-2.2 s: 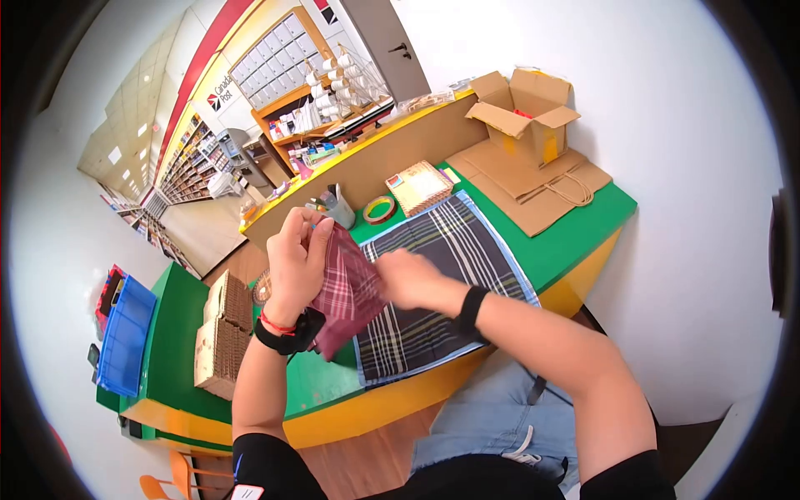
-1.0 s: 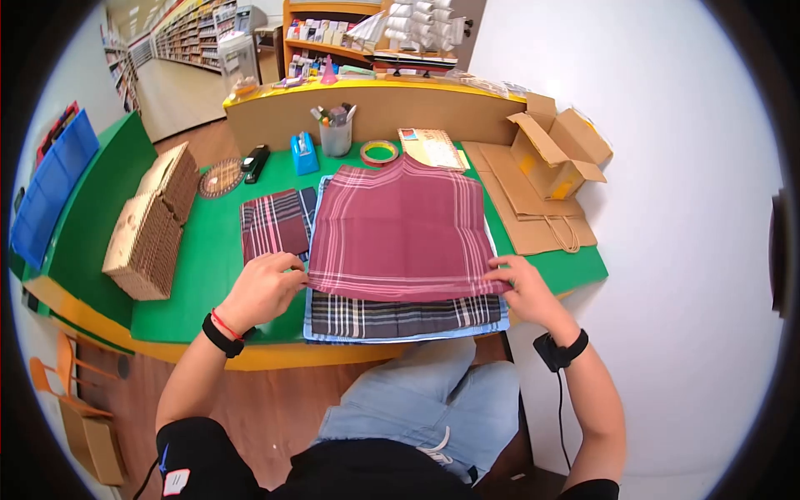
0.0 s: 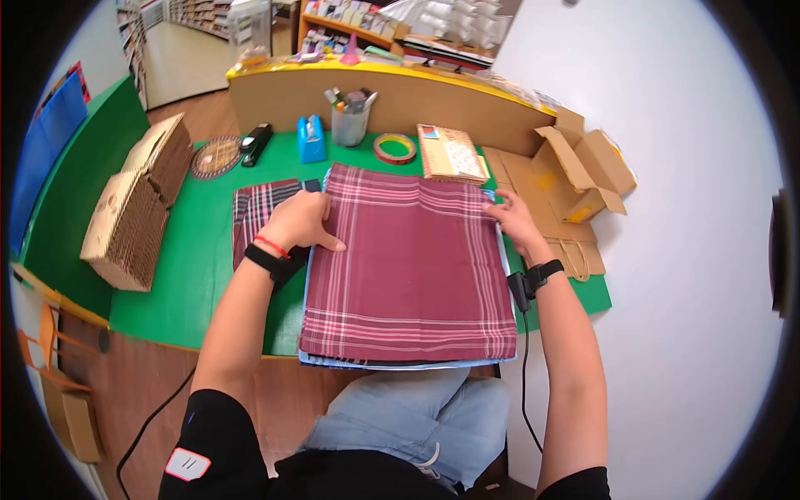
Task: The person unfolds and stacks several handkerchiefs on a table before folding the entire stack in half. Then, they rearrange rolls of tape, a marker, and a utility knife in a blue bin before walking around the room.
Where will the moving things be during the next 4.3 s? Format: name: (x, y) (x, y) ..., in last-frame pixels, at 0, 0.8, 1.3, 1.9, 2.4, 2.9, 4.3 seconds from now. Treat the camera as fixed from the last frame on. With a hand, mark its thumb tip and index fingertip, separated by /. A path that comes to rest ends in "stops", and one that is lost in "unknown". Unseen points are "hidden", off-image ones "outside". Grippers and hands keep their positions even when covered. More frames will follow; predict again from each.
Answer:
burgundy handkerchief with pink stripes: (410, 262) (388, 280) stops
dark maroon handkerchief with black and pink plaid: (259, 212) (259, 212) (272, 220) (267, 216) (322, 188) (456, 252) (406, 260)
left hand: (338, 249)/(318, 221) (334, 268)/(308, 244) (255, 207)/(241, 201) (240, 178)/(242, 172) (425, 244)/(425, 226) (395, 233)/(402, 225) (339, 183)/(340, 181)
right hand: (482, 206)/(492, 194) (442, 352)/(411, 273) (448, 355)/(410, 270) unknown

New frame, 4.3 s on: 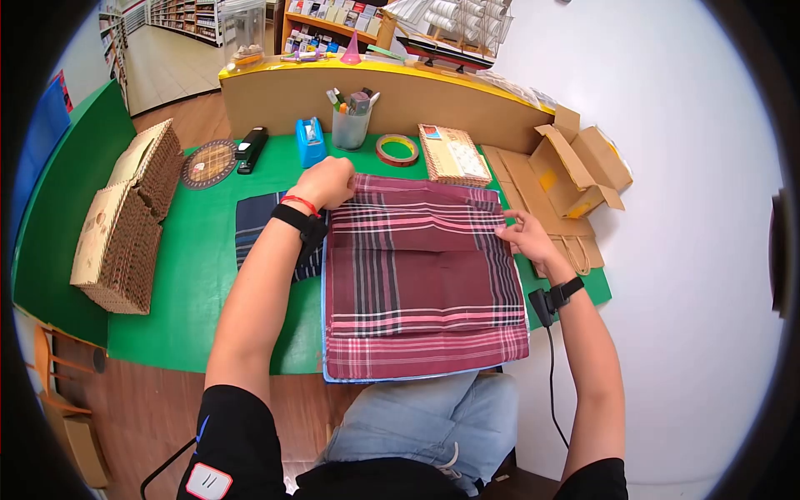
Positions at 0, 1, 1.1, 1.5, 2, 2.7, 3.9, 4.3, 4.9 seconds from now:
dark maroon handkerchief with black and pink plaid: (421, 266) (426, 260) (426, 262) (441, 271) (487, 249) (482, 261) (508, 283) (529, 262) (570, 233)
left hand: (345, 189)/(345, 186) (346, 180)/(336, 179) (349, 182)/(336, 181) (431, 262)/(419, 228) (449, 255)/(440, 249) (434, 282)/(438, 272) (489, 318)/(481, 311) (504, 319)/(496, 307) (301, 284)/(294, 251)
right hand: (496, 230)/(501, 216) (484, 204)/(494, 203) (483, 200)/(495, 202) (493, 228)/(514, 215) (538, 275)/(526, 263) (519, 299)/(521, 300) (490, 346)/(515, 281) (586, 260)/(582, 239) (553, 285)/(576, 254)

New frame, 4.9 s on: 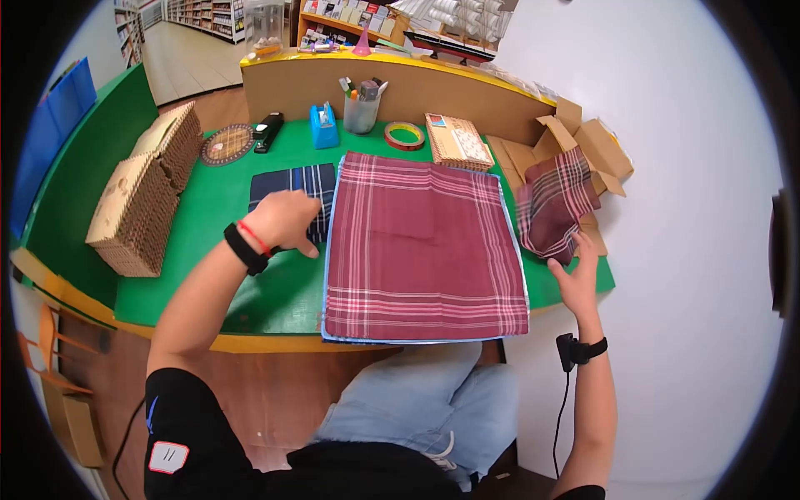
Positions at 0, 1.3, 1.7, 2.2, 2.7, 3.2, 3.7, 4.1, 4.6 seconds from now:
navy handkerchief with blue and white plaid: (294, 187) (480, 188) (472, 219) (442, 256) (444, 255) (443, 256) (444, 249) (451, 251) (467, 252)
left hand: (308, 250)/(303, 219) (389, 112)/(385, 111) (391, 139)/(392, 142) (396, 223)/(412, 199) (395, 220)/(403, 199) (390, 205)/(390, 198) (415, 185)/(415, 180) (461, 200)/(465, 191) (479, 199)/(479, 193)
right hand: (553, 264)/(575, 233) (572, 233)/(574, 224) (573, 246)/(574, 221) (517, 257)/(522, 237) (519, 259)/(525, 253) (509, 263)/(506, 240) (507, 255)/(510, 219) (452, 241)/(469, 220) (487, 258)/(509, 204)

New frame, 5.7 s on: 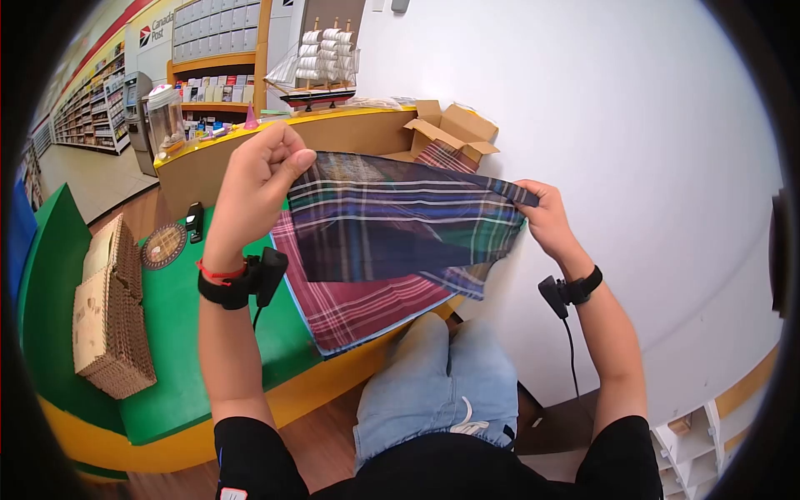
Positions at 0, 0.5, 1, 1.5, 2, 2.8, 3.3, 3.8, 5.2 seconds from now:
dark maroon handkerchief with black and pink plaid: (444, 159) (444, 159) (444, 159) (444, 159) (444, 159) (462, 158) (418, 208) (383, 224) (367, 249)
navy handkerchief with blue and white plaid: (398, 219) (385, 207) (367, 269) (365, 278) (374, 265) stops
left hand: (309, 151)/(297, 164) (263, 135)/(265, 138) (274, 209)/(272, 207) (271, 223)/(267, 224) (349, 267)/(352, 219) (395, 247)/(383, 180) (344, 186)/(333, 165) (318, 173)/(324, 144) (313, 151)/(308, 162)
right hand: (510, 200)/(504, 197) (527, 150)/(515, 149) (400, 180)/(401, 187) (394, 195)/(400, 198) (440, 259)/(436, 239) (473, 152)/(476, 145) (487, 181)/(487, 175) (476, 216)/(467, 212) (395, 225)/(393, 221)

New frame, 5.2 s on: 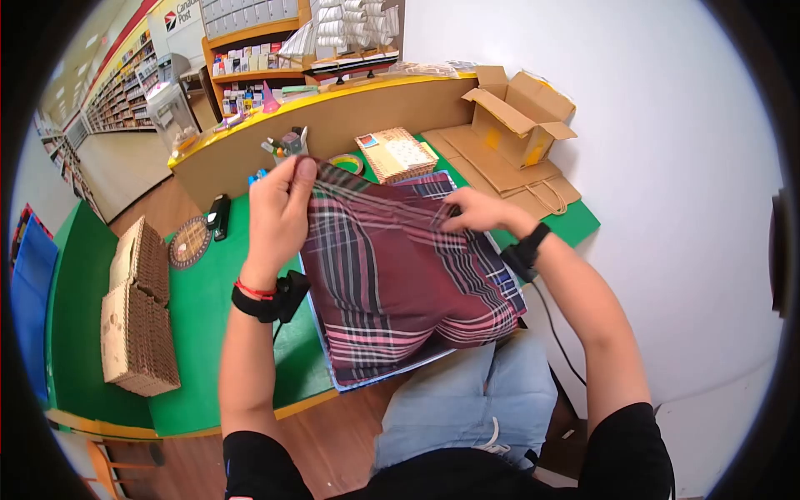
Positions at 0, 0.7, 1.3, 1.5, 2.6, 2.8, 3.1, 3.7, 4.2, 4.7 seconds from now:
dark maroon handkerchief with black and pink plaid: (400, 269) (395, 246) (409, 277) (403, 271) (422, 270) (422, 270) (422, 270) (422, 270) (417, 283) (405, 268)
stack of plaid handkerchiefs: hidden hidden hidden hidden (420, 275) (420, 275) (420, 275) (420, 275) (422, 288) (429, 310)
left hand: (313, 159)/(312, 171) (183, 236)/(203, 202) (294, 221)/(285, 222) (290, 218)/(280, 222) (422, 288)/(416, 226) (416, 342)/(417, 262) (417, 345)/(408, 257) (397, 377)/(363, 309) (348, 385)/(354, 372) (314, 342)/(304, 330)
right hand: (443, 229)/(441, 222) (652, 147)/(635, 138) (470, 163)/(470, 177) (456, 168)/(459, 179) (440, 260)/(438, 208) (454, 314)/(448, 261) (444, 308)/(447, 255) (480, 339)/(484, 283) (520, 309)/(512, 301) (537, 264)/(527, 254)

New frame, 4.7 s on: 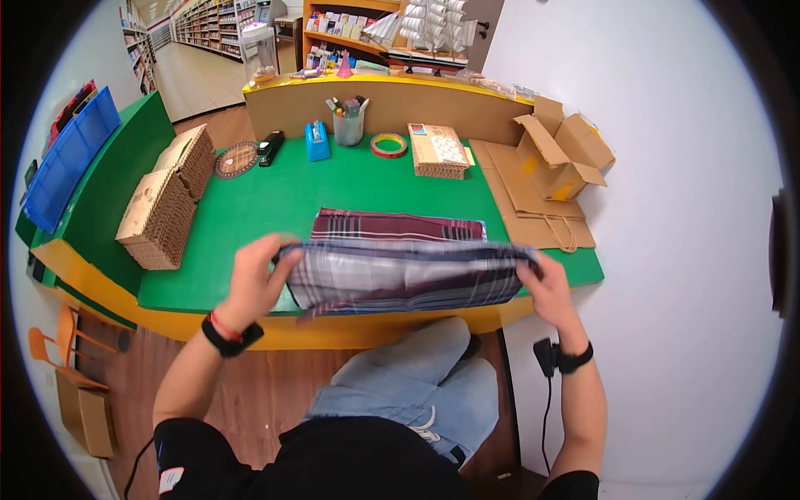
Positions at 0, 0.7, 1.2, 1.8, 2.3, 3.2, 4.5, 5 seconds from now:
stack of plaid handkerchiefs: (404, 269) (401, 259) (411, 246) (415, 246) (418, 248) (417, 230) (408, 302) (410, 250)
left hand: (301, 254)/(298, 241) (332, 249)/(340, 213) (358, 222)/(364, 185) (391, 277)/(394, 227) (404, 256)/(403, 209) (421, 246)/(427, 212) (359, 329)/(380, 306) (376, 255)/(362, 231)
right hand: (516, 272)/(509, 260) (487, 234)/(492, 252) (482, 232)/(496, 219) (415, 254)/(438, 218) (460, 243)/(486, 215) (448, 261)/(472, 230) (456, 324)/(432, 302) (446, 249)/(455, 270)

